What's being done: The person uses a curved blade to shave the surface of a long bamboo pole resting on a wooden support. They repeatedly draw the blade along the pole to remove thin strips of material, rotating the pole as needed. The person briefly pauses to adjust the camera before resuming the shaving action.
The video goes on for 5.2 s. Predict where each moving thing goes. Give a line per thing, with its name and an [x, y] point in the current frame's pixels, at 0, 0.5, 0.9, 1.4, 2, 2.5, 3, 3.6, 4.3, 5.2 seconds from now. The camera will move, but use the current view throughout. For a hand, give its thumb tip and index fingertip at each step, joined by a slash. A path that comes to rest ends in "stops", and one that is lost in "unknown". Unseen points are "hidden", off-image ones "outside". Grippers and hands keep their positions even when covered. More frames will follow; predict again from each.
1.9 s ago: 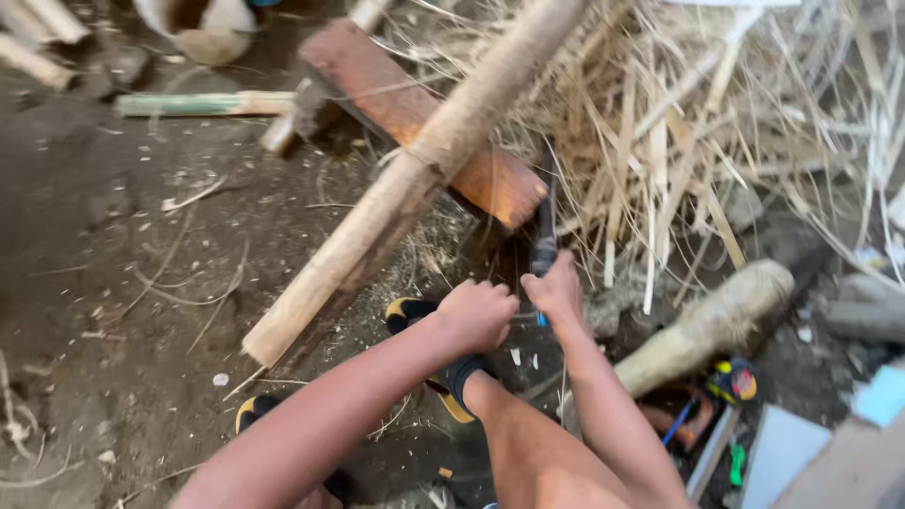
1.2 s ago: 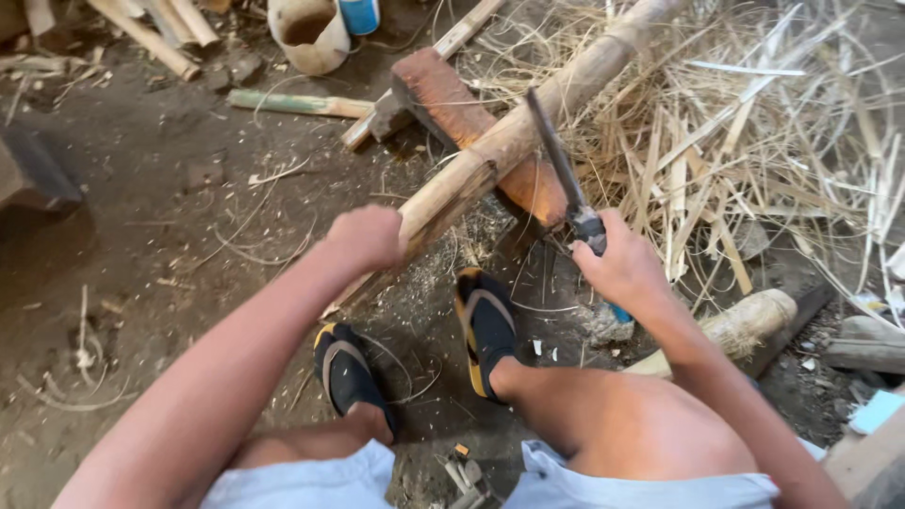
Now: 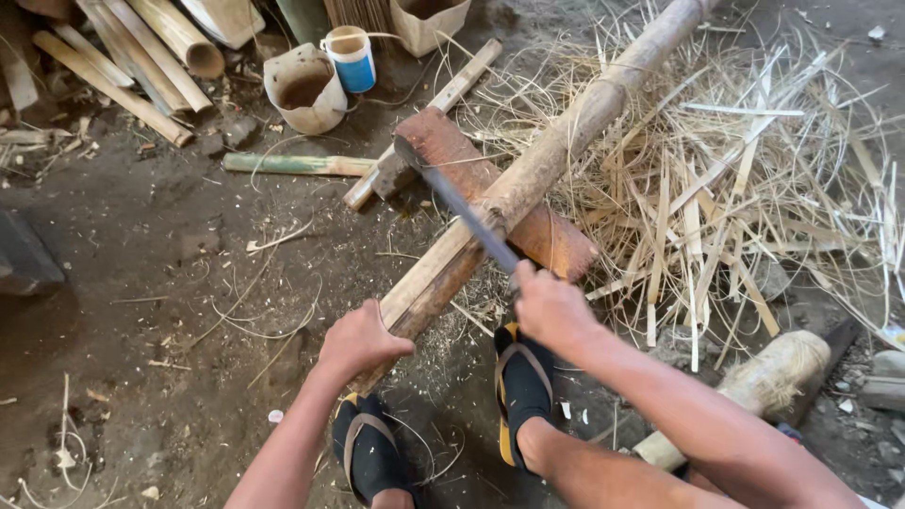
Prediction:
long knife with blue-tipped handle: [474, 223] [447, 276] [495, 214] [464, 249] [436, 282] [499, 217] [478, 234] [479, 227] [586, 154] [480, 234]
right hand: [530, 301]/[533, 275] [528, 287]/[519, 264] [558, 257]/[561, 244] [523, 308]/[518, 282] [520, 307]/[513, 286] [561, 260]/[563, 244] [532, 292]/[530, 276] [548, 277]/[544, 260] [596, 220]/[612, 208] [525, 291]/[520, 255]

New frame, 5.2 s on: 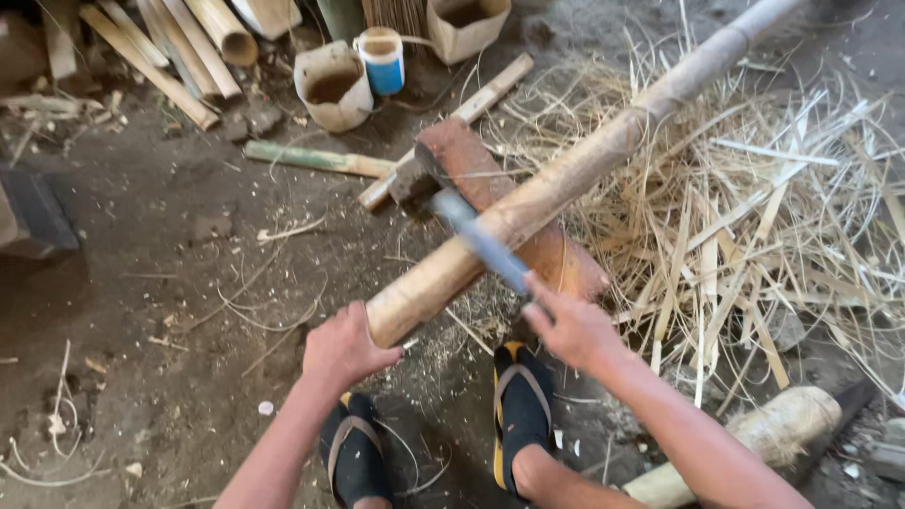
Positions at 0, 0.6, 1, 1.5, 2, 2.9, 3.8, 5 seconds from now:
long bamboo pole: [559, 184] [540, 186] [543, 183] [555, 192] [557, 197] [562, 187] [562, 188] [579, 196]
long knife with blue-tipped handle: [489, 249] [472, 256] [461, 269] [447, 298] [509, 234] [538, 211] [541, 218] [521, 243]
left hand: [398, 353]/[358, 318] [389, 344]/[357, 316] [385, 344]/[355, 320] [401, 362]/[358, 318] [406, 357]/[368, 321] [406, 352]/[366, 318] [408, 336]/[375, 313] [418, 350]/[385, 313]
right hand: [528, 311]/[527, 275] [521, 305]/[515, 275] [523, 317]/[508, 283] [512, 338]/[505, 298] [534, 310]/[534, 285] [556, 273]/[560, 243] [570, 277]/[576, 241] [541, 312]/[539, 275]

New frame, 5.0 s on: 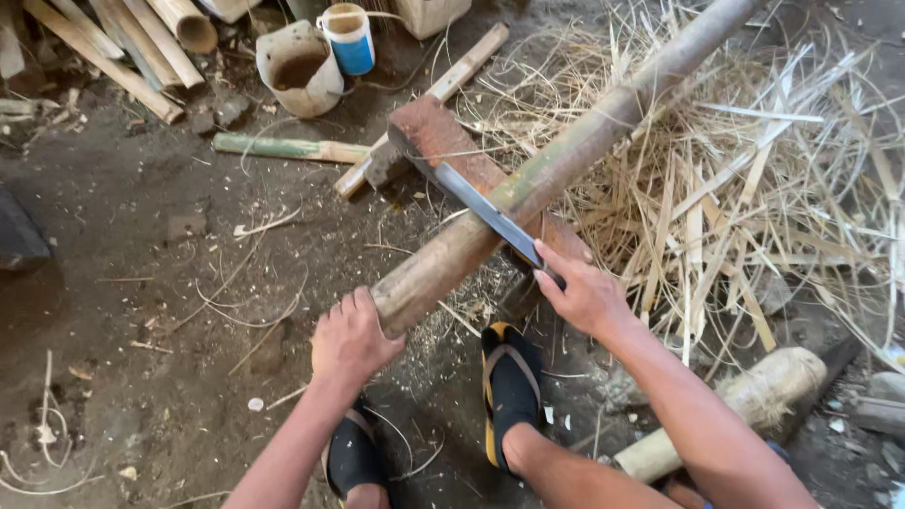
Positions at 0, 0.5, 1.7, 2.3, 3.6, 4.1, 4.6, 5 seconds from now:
long bamboo pole: [554, 170] [548, 167] [537, 164] [534, 162] [542, 166] [538, 164] [529, 167] [527, 167]
long knife with blue-tipped handle: [498, 222] [555, 178] [532, 184] [430, 284] [468, 226] [441, 276] [469, 219] [502, 198]
left hand: [400, 337]/[364, 302] [400, 341]/[362, 300] [385, 335]/[346, 306] [373, 326]/[341, 294] [383, 340]/[343, 291] [382, 337]/[342, 300] [378, 327]/[341, 293] [378, 329]/[340, 299]
right hand: [521, 291]/[518, 254] [572, 236]/[575, 213] [544, 250]/[551, 219] [505, 316]/[490, 277] [510, 288]/[510, 252] [516, 283]/[515, 247] [501, 288]/[497, 251] [532, 256]/[533, 230]

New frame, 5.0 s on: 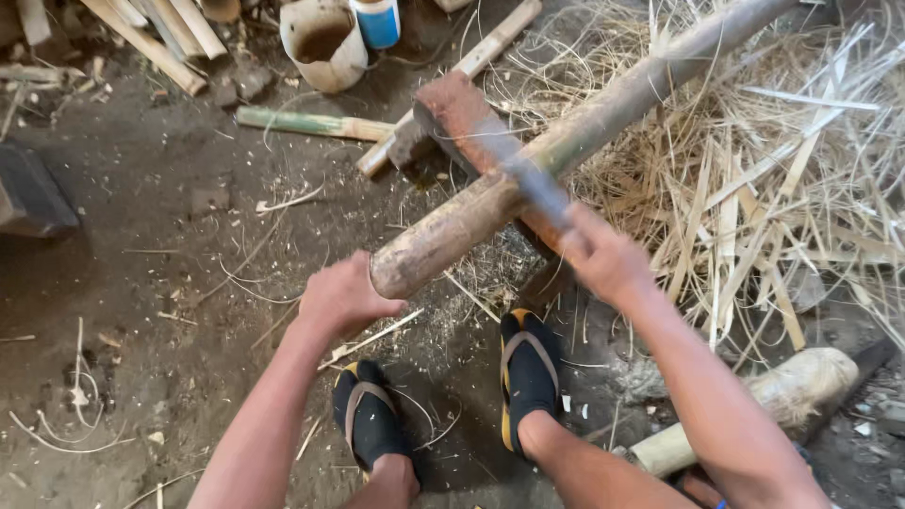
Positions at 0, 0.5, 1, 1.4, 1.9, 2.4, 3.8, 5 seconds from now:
long bamboo pole: [560, 150] [562, 139] [565, 137] [563, 134] [562, 130] [559, 131] [567, 130] [557, 129]
long knife with blue-tipped handle: [532, 181] [506, 183] [556, 167] [499, 186] [495, 199] [472, 232] [560, 159] [506, 185]
left hand: [400, 311]/[362, 279] [398, 299]/[363, 266] [396, 295]/[371, 266] [395, 288]/[374, 263] [389, 284]/[377, 265] [385, 276]/[376, 265] [393, 302]/[353, 271] [378, 290]/[357, 270]
right hand: [560, 243]/[562, 216] [530, 249]/[534, 214] [574, 227]/[583, 198] [528, 253]/[533, 213] [540, 256]/[543, 217] [531, 282]/[528, 243] [568, 228]/[574, 206] [545, 246]/[549, 217]

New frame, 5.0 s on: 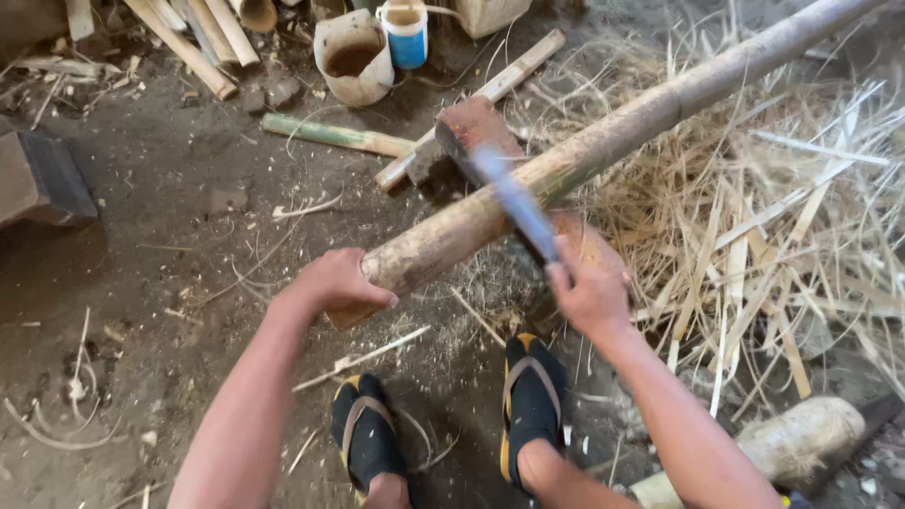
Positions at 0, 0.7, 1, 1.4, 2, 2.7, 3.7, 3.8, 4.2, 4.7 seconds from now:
long bamboo pole: [577, 160] [599, 172] [601, 170] [599, 168] [603, 157] [595, 166] [560, 177] [559, 176] [498, 229] [437, 268]
long knife with blue-tipped handle: [522, 209] [516, 225] [585, 190] [542, 209] [527, 218] [634, 174] [593, 192] [595, 200] [578, 231] [506, 238]
left hand: [389, 303]/[368, 281] [409, 333]/[374, 293] [410, 333]/[373, 291] [401, 327]/[367, 295] [399, 315]/[370, 289] [397, 324]/[363, 295] [536, 200]/[535, 157] [536, 203]/[542, 183] [385, 315]/[378, 320] [427, 321]/[418, 277]
right hand: [557, 272]/[562, 244] [545, 291]/[553, 261] [592, 255]/[600, 231] [559, 266]/[566, 256] [558, 274]/[565, 250] [626, 237]/[634, 220] [605, 249]/[617, 228] [606, 259]/[617, 240] [597, 304]/[610, 273] [536, 305]/[544, 273]

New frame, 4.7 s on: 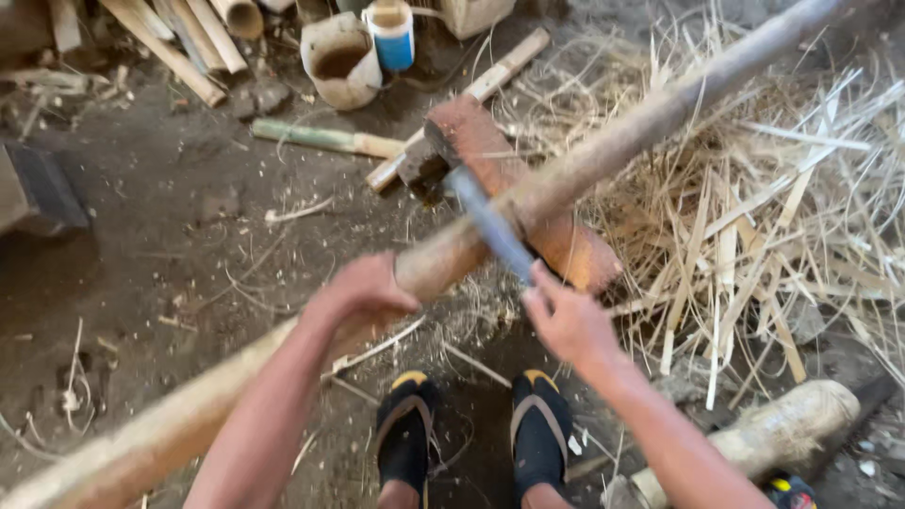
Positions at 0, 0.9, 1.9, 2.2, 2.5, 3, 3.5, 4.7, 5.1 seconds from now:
long bamboo pole: [431, 266] [450, 280] [448, 279] [447, 282] [454, 274] [453, 280] [455, 278] [459, 268] [462, 267]
long knife with blue-tipped handle: [498, 235] [457, 298] [535, 228] [537, 233] [464, 292] [553, 220] [501, 257] [466, 289] [473, 280]
left hand: [423, 318]/[413, 277] [415, 343]/[381, 298] [422, 334]/[389, 300] [423, 335]/[389, 299] [420, 340]/[388, 299] [424, 333]/[390, 301] stops
right hand: [530, 299]/[537, 268] [534, 320]/[539, 296] [555, 290]/[563, 258] [549, 304]/[562, 290] [539, 318]/[536, 279] [581, 272]/[590, 248] [550, 308]/[551, 279] [536, 317]/[537, 282] [539, 308]/[538, 277]

